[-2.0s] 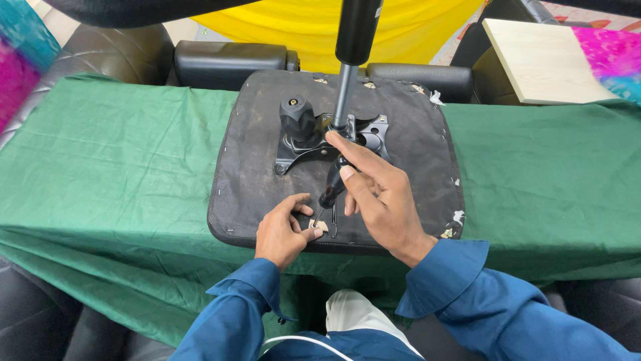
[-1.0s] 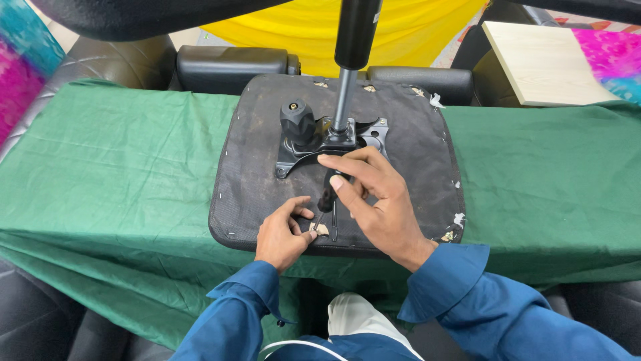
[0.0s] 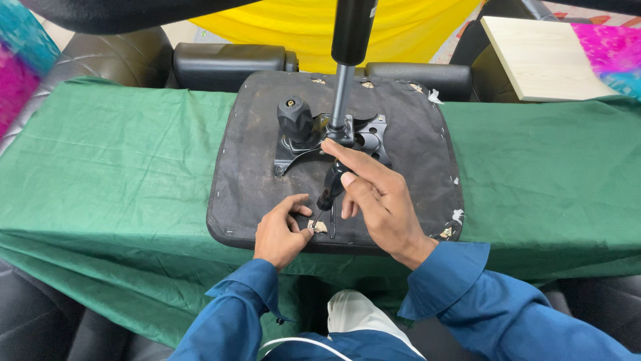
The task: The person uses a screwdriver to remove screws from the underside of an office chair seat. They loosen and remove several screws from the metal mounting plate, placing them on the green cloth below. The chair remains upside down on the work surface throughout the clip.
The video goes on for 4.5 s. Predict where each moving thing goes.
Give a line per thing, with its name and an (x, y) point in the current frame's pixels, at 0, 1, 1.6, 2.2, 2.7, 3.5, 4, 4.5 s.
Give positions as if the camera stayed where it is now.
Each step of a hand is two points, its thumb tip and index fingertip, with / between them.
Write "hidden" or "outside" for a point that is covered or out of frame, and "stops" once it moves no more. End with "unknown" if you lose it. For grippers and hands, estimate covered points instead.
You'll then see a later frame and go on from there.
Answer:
right hand: (349, 180)/(329, 146) (330, 181)/(320, 158) (323, 181)/(318, 162) (324, 181)/(319, 159) (334, 177)/(322, 156) (325, 182)/(320, 161) (338, 182)/(328, 152) (352, 177)/(331, 147)

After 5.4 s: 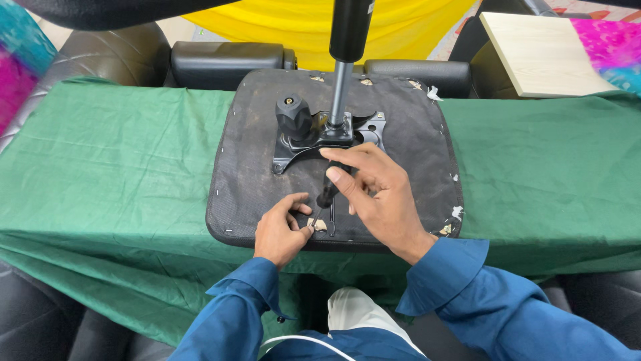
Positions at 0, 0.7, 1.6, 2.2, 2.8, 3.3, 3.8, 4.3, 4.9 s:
right hand: (333, 176)/(325, 151) (330, 180)/(323, 162) (350, 180)/(328, 155) (343, 178)/(326, 151) (334, 179)/(325, 152) (333, 181)/(326, 157) (339, 180)/(329, 155) (344, 180)/(330, 149) (343, 176)/(329, 148)

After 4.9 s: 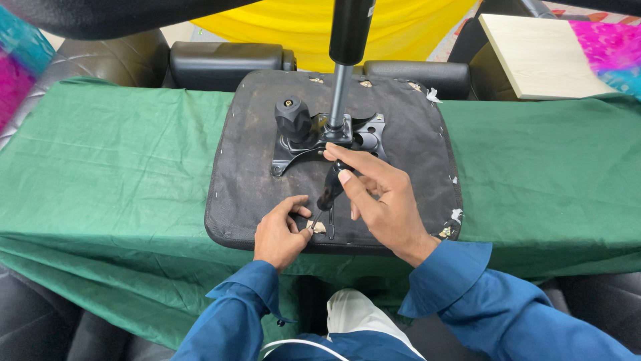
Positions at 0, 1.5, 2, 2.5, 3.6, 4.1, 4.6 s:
right hand: (343, 178)/(330, 150) (336, 175)/(328, 144) (341, 179)/(334, 144) (332, 180)/(324, 147) (336, 186)/(328, 146) (330, 184)/(325, 152) (322, 186)/(314, 152)

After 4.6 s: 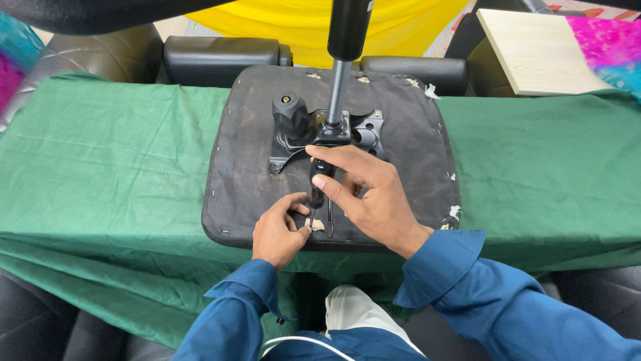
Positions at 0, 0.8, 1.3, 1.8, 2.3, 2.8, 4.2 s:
black-handled screwdriver: (317, 192) (319, 193) (322, 192) (323, 190) (326, 189) (344, 181) (401, 160)
left hand: (306, 232)/(303, 196) (305, 233)/(303, 198) (306, 233)/(304, 197) (307, 233)/(304, 196) (306, 232)/(303, 196) (307, 229)/(303, 194) (295, 222)/(293, 196)
right hand: (320, 185)/(311, 151) (317, 186)/(310, 157) (322, 185)/(318, 148) (327, 182)/(319, 147) (332, 180)/(327, 142) (349, 159)/(358, 140) (445, 159)/(451, 162)

